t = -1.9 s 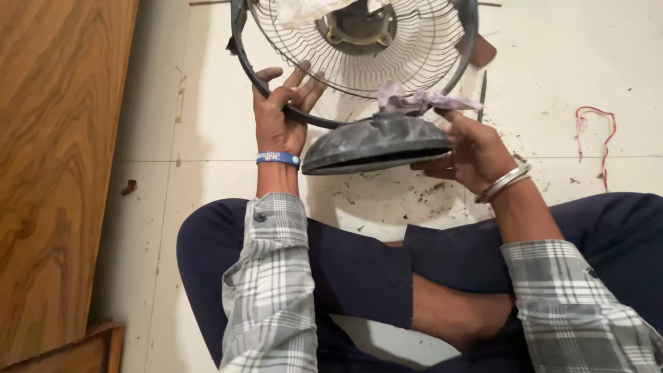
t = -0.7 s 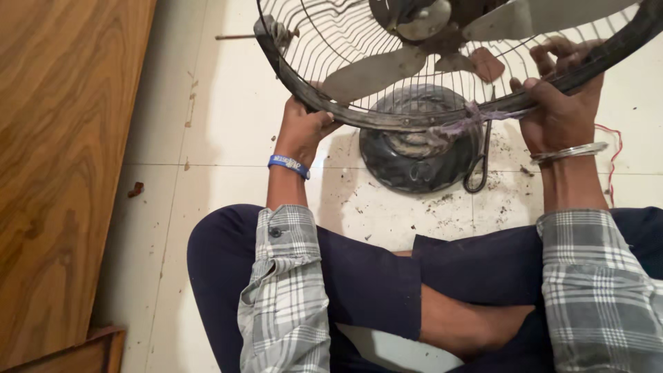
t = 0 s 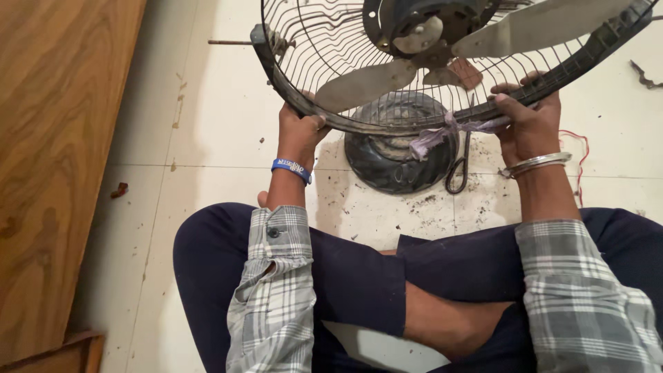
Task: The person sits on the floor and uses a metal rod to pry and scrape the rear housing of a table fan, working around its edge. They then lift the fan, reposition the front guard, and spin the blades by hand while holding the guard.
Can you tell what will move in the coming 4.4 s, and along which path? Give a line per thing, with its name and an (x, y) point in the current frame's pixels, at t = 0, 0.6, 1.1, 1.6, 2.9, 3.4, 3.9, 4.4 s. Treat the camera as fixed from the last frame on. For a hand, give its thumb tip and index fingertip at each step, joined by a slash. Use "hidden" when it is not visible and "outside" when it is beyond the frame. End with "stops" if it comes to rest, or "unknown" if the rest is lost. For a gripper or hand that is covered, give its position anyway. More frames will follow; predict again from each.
black table fan with wire guard: (425, 64) (421, 51) (418, 48) (410, 49) (427, 48) (427, 55) (418, 55) (417, 59)
left hand: (324, 120)/(316, 98) (322, 113)/(315, 94) (283, 87)/(273, 67) (228, 56)/(242, 46) (253, 52)/(257, 53) (248, 53)/(258, 62) (240, 56)/(249, 63) (238, 60)/(247, 64)
right hand: (499, 101)/(527, 78) (490, 106)/(500, 89) (593, 75)/(602, 46) (625, 32)/(628, 34) (638, 50)/(653, 12) (604, 57)/(599, 47) (593, 64)/(585, 59) (596, 63)/(587, 55)

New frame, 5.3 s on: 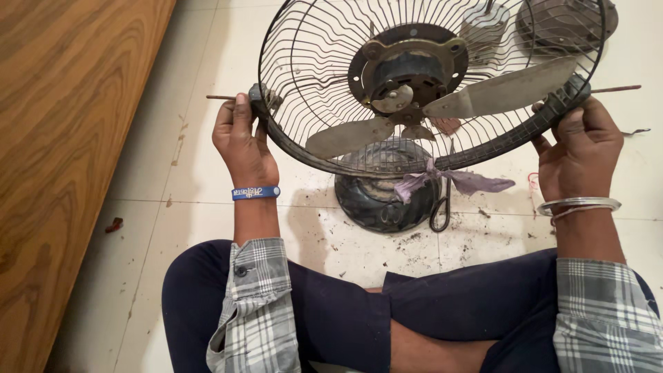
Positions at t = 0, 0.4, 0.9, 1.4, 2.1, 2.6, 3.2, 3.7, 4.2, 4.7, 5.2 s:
black table fan with wire guard: (408, 98) (408, 99) (409, 98) (410, 97) (410, 97) (403, 93) (400, 85) (403, 84) (405, 86) (409, 86) (413, 87)
left hand: (240, 97)/(250, 101) (241, 98)/(250, 100) (242, 97)/(252, 102) (243, 96)/(253, 101) (242, 95)/(251, 102) (242, 101)/(248, 101) (239, 93)/(267, 87) (247, 96)/(271, 86) (245, 97)/(275, 90) (250, 96)/(278, 88) (251, 98)/(281, 90)
right hand: (573, 104)/(562, 97) (573, 106)/(561, 101) (574, 105)/(562, 98) (580, 107)/(566, 96) (580, 106)/(566, 98) (564, 123)/(554, 120) (479, 174)/(478, 174) (379, 205)/(398, 214) (382, 205)/(394, 214) (385, 209)/(399, 211) (387, 199)/(400, 216)

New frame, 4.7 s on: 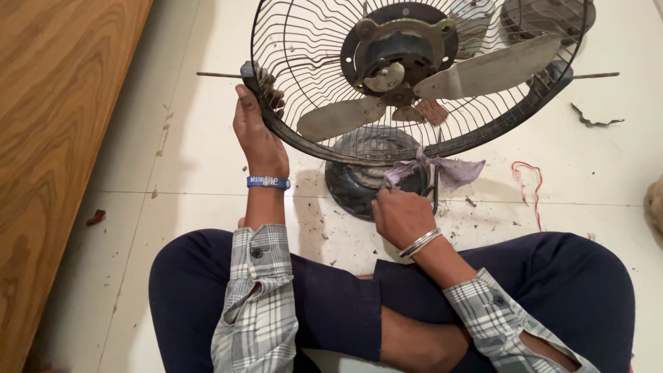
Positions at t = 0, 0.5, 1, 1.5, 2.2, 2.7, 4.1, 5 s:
black table fan with wire guard: (398, 81) (401, 83) (405, 80) (413, 81) (413, 78) (414, 74) (417, 72) (418, 67)
left hand: (237, 90)/(266, 82) (238, 92)/(269, 84) (247, 91)/(275, 83) (255, 92)/(281, 82) (257, 91)/(281, 84) (260, 88)/(283, 82) stops
right hand: (374, 204)/(387, 206) (376, 194)/(388, 211) (379, 195)/(395, 209) (390, 189)/(383, 214) (390, 201)/(396, 192) (390, 201)/(398, 192) (392, 188)/(409, 200) (393, 181)/(404, 194)

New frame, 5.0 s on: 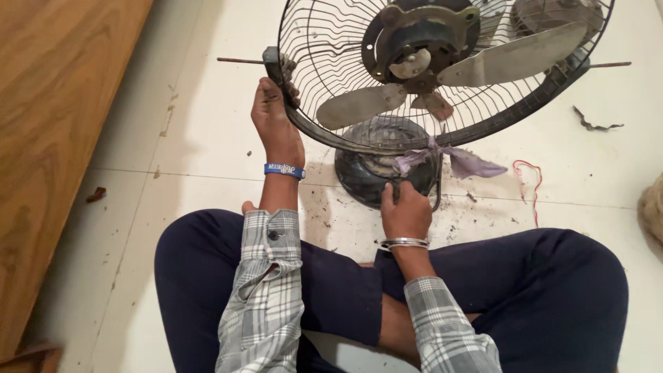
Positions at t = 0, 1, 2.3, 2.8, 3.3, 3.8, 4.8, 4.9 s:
black table fan with wire guard: (417, 73) (418, 78) (421, 73) (426, 70) (424, 76) (420, 80) (431, 66) (429, 66)
left hand: (263, 81)/(287, 79) (269, 90)/(292, 93) (275, 87)/(291, 83) (278, 82)/(296, 88) (276, 88)/(294, 92) (274, 92)/(292, 92) (285, 81)/(302, 90) (283, 81)/(301, 85)
right hand: (387, 184)/(398, 198) (392, 200)/(401, 194) (402, 183)/(413, 194) (405, 194)/(404, 180) (411, 204)/(395, 186) (395, 192)/(410, 207) (404, 185)/(416, 184) (403, 187)/(417, 187)

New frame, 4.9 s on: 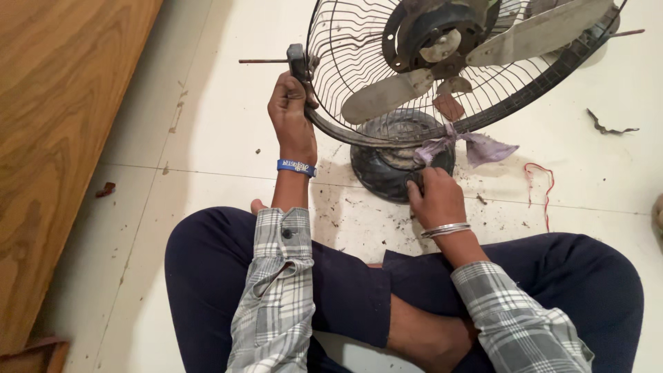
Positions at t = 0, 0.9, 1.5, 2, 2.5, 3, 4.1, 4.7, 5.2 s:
black table fan with wire guard: (439, 62) (424, 70) (420, 72) (413, 75) (413, 75) (413, 75) (375, 92) (369, 95) (370, 100)
left hand: (291, 76)/(309, 81) (272, 73)/(293, 69) (274, 83)/(288, 80) (251, 85)/(260, 96) (320, 122)/(324, 158) (312, 115)/(293, 113) (323, 95)/(301, 80) (343, 117)/(364, 117) (300, 115)/(316, 122)
right hand: (410, 185)/(423, 185) (394, 195)/(407, 195) (451, 165)/(436, 207) (418, 165)/(417, 207) (405, 169)/(409, 208) (527, 142)/(547, 137) (423, 221)/(433, 201) (319, 220)/(330, 207) (285, 193)/(292, 180)

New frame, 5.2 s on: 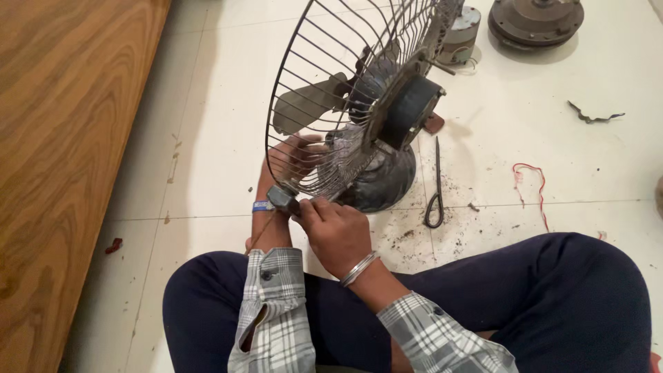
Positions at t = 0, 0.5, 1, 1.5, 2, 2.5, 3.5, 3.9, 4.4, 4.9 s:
black table fan with wire guard: (368, 114) (360, 106) (360, 107) (360, 90) (358, 92) (355, 89) (393, 103) (403, 104) (413, 98) (407, 92)
left hand: (303, 139)/(320, 143) (253, 153)/(267, 147) (244, 162)/(272, 168) (232, 125)/(263, 133) (232, 128)/(259, 136) (232, 129)/(257, 136) (393, 195)/(405, 199) (419, 197)/(427, 197) (410, 196)/(411, 177) (306, 143)/(292, 126)
right hand: (298, 217)/(303, 204) (303, 217)/(296, 193) (361, 228)/(356, 208) (394, 200)/(393, 187) (466, 168)/(447, 210) (440, 153)/(408, 141) (485, 112)/(450, 90) (438, 245)/(435, 195) (445, 216)/(459, 172) (484, 188)/(478, 140)

